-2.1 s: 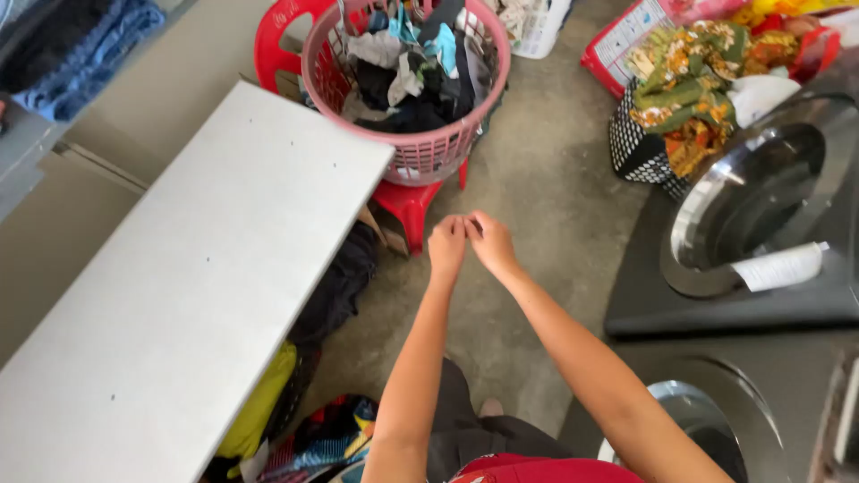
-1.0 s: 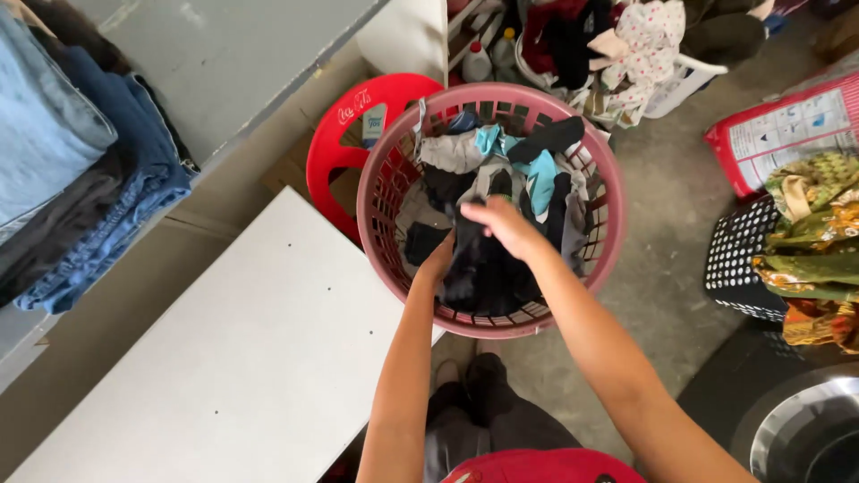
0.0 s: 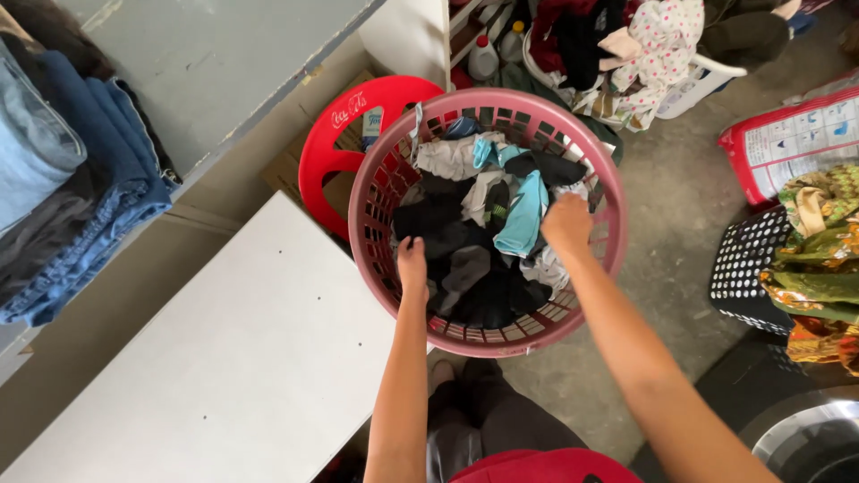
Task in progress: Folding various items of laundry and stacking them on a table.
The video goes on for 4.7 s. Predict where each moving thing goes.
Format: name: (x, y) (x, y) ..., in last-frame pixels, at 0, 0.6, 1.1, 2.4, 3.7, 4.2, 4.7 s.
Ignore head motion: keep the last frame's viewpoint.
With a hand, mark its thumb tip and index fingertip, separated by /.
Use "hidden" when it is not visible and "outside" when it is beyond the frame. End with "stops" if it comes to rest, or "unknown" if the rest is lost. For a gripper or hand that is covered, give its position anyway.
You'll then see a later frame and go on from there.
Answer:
navy blue jeans: hidden hidden hidden (511, 227) (531, 272) (595, 115) outside
dark grey jeans: hidden hidden hidden hidden (471, 213) (462, 258) (462, 258)
light grey garment: (553, 248) (507, 229) (479, 223) (444, 274) (415, 303) stops
black garment: (470, 275) (452, 258) (514, 331) stops
left hand: (418, 238)/(410, 235) (453, 244)/(445, 229) (421, 235)/(424, 230) (448, 258)/(438, 211) (455, 197)/(440, 195) (542, 257)/(476, 171) (751, 212)/(805, 199)
right hand: (555, 208)/(562, 202) (448, 225)/(458, 238) (488, 231)/(521, 197) (533, 203)/(539, 205) (582, 258)/(569, 248) (815, 91)/(766, 58) outside

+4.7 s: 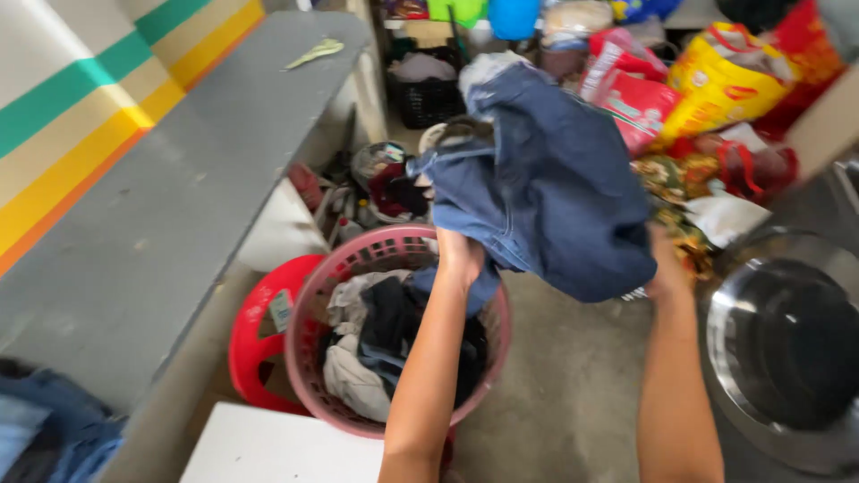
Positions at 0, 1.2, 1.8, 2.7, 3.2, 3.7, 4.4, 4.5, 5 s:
navy blue jeans: (544, 188) (691, 356) (623, 328) (595, 313) (616, 331) (613, 310) (586, 299) (589, 308) (566, 360)
left hand: (447, 190)/(468, 174) (646, 287)/(649, 282) (675, 273)/(670, 279) (492, 267)/(493, 261) (493, 252)/(487, 247) (605, 246)/(597, 262) (503, 314)/(519, 314) (517, 330)/(529, 339) (476, 427)/(473, 412)
right hand: (642, 222)/(626, 205) (723, 313)/(701, 301) (591, 346)/(620, 345) (745, 285)/(743, 273) (776, 270)/(778, 261) (642, 252)/(648, 255) (673, 232)/(659, 226) (678, 229)/(662, 223) (618, 236)/(605, 227)

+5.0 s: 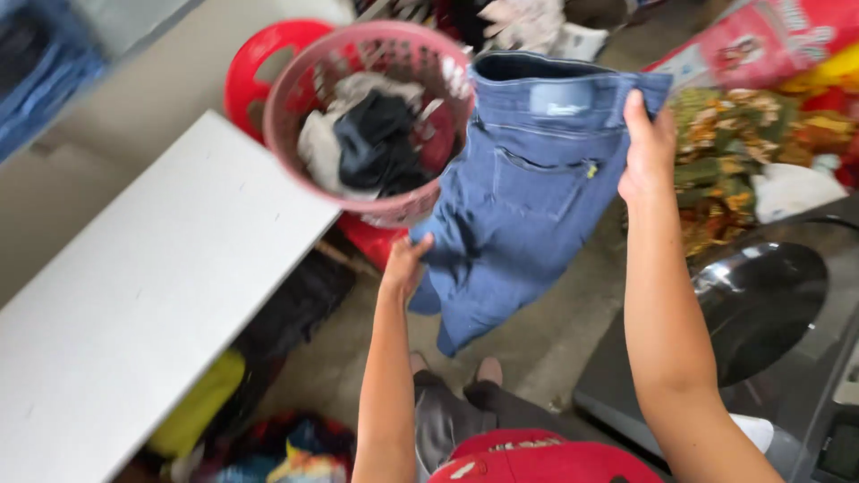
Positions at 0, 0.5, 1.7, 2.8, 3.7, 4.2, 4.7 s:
navy blue jeans: (523, 208) (327, 295) (159, 245) (139, 279) (82, 304) (114, 303) (103, 300)
left hand: (421, 234)/(426, 225) (262, 419)/(265, 395) (82, 335)/(47, 347) outside outside outside outside
right hand: (640, 97)/(635, 87) (338, 205)/(337, 197) (243, 163)/(239, 133) (71, 322)/(102, 336) (51, 344)/(30, 337) (111, 279)/(112, 275) (83, 321)/(64, 298)

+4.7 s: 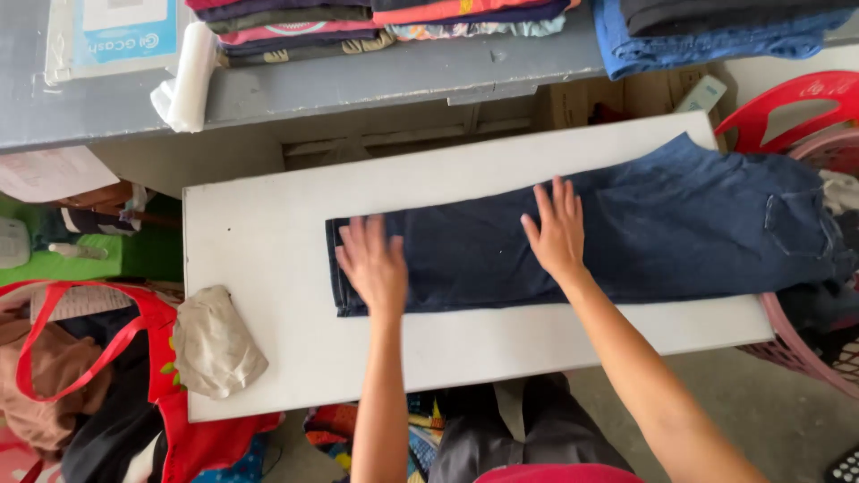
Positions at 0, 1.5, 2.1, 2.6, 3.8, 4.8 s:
navy blue jeans: (604, 235) (538, 248) (567, 246) (556, 226) (665, 238) outside
left hand: (390, 233)/(369, 218) (450, 199)/(420, 141) (546, 235)/(532, 211) (471, 221)/(440, 207) (645, 200)/(614, 194) outside
right hand: (530, 213)/(546, 184) (530, 221)/(532, 195) (670, 250)/(696, 209) (537, 158)/(562, 125) (789, 238)/(789, 234) outside

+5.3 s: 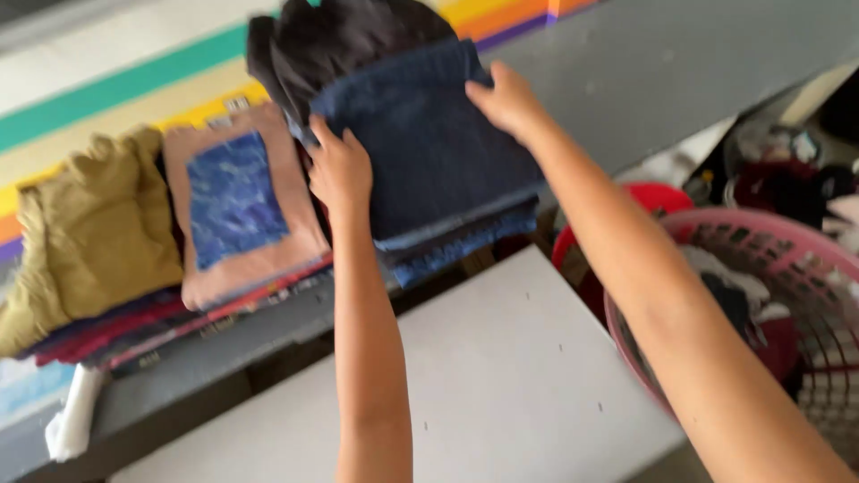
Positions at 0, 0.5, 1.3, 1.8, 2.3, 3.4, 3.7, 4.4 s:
navy blue jeans: (427, 141) (384, 184) stops
dark grey jeans: (732, 309) (673, 364) (719, 315) (775, 364) outside outside outside outside
left hand: (349, 133)/(312, 116) (645, 315)/(638, 297) (747, 369)/(713, 322) outside outside/(828, 374) outside outside outside
right hand: (467, 88)/(489, 77) (668, 295)/(676, 290) (805, 283)/(792, 280) (777, 409)/(774, 362) outside unknown

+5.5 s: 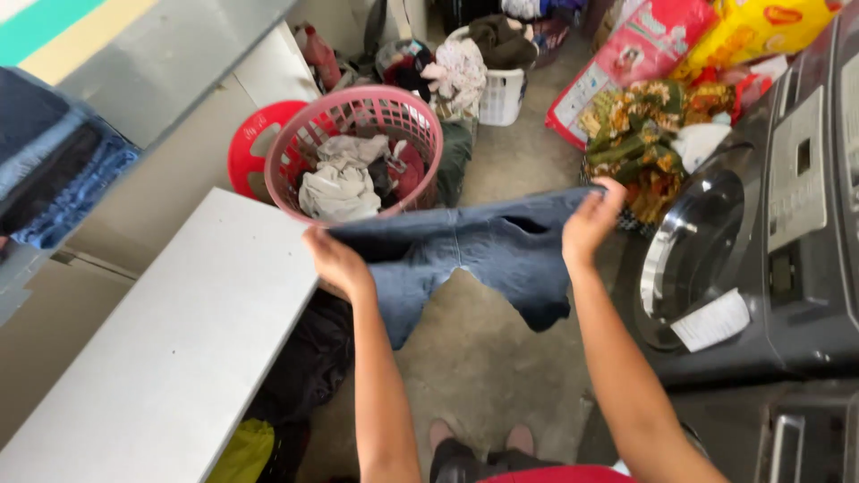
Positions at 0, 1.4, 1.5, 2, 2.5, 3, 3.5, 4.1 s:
dark grey jeans: (463, 255) (424, 241) (421, 247) (291, 316) outside (195, 303) (178, 314) (176, 298)
left hand: (321, 231)/(321, 230) (344, 333)/(362, 312) (365, 332)/(365, 318) (269, 467)/(258, 463) outside (117, 337)/(82, 335) (89, 477)/outside (46, 403)/(51, 411)
right hand: (594, 193)/(598, 181) (480, 108)/(484, 141) (472, 112)/(472, 142) (262, 168)/(276, 185) (29, 282)/(57, 283) (313, 164)/(323, 155) (207, 305)/(192, 281) (81, 448)/(84, 411)

